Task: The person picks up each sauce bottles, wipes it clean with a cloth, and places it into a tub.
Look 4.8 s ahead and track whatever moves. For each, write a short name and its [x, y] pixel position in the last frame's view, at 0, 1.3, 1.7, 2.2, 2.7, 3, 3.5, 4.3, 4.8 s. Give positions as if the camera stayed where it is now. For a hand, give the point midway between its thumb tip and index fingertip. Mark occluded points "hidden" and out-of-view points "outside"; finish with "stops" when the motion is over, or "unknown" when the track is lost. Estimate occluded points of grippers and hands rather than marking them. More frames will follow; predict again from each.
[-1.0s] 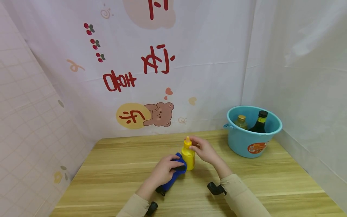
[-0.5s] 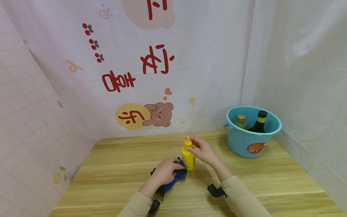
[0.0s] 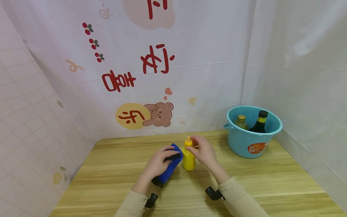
yellow squeeze bottle: [189, 157] [189, 157] [188, 157] [188, 157] [189, 157] [193, 156] [204, 154] [232, 120] [252, 101]
blue and black cloth: [170, 166] [174, 168] [173, 172] [173, 179] [172, 180] [172, 179] [169, 175] [168, 172] [166, 169]
left hand: [176, 158] [180, 160] [179, 165] [180, 172] [179, 174] [178, 173] [176, 168] [173, 165] [172, 162]
right hand: [188, 144] [189, 144] [189, 143] [189, 144] [187, 146] [190, 147] [202, 144] [238, 107] [259, 85]

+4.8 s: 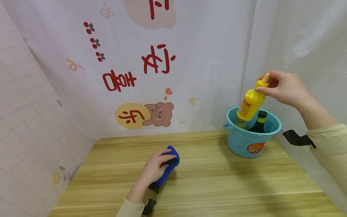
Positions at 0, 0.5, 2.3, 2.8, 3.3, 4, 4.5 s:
yellow squeeze bottle: [252, 101] [255, 113] hidden [249, 129] stops
blue and black cloth: [167, 169] [166, 170] [166, 174] [167, 174] [167, 176] [166, 176] [168, 173]
left hand: [172, 162] [171, 163] [171, 168] [172, 168] [173, 169] [173, 169] [174, 166]
right hand: [259, 86] [258, 98] unknown

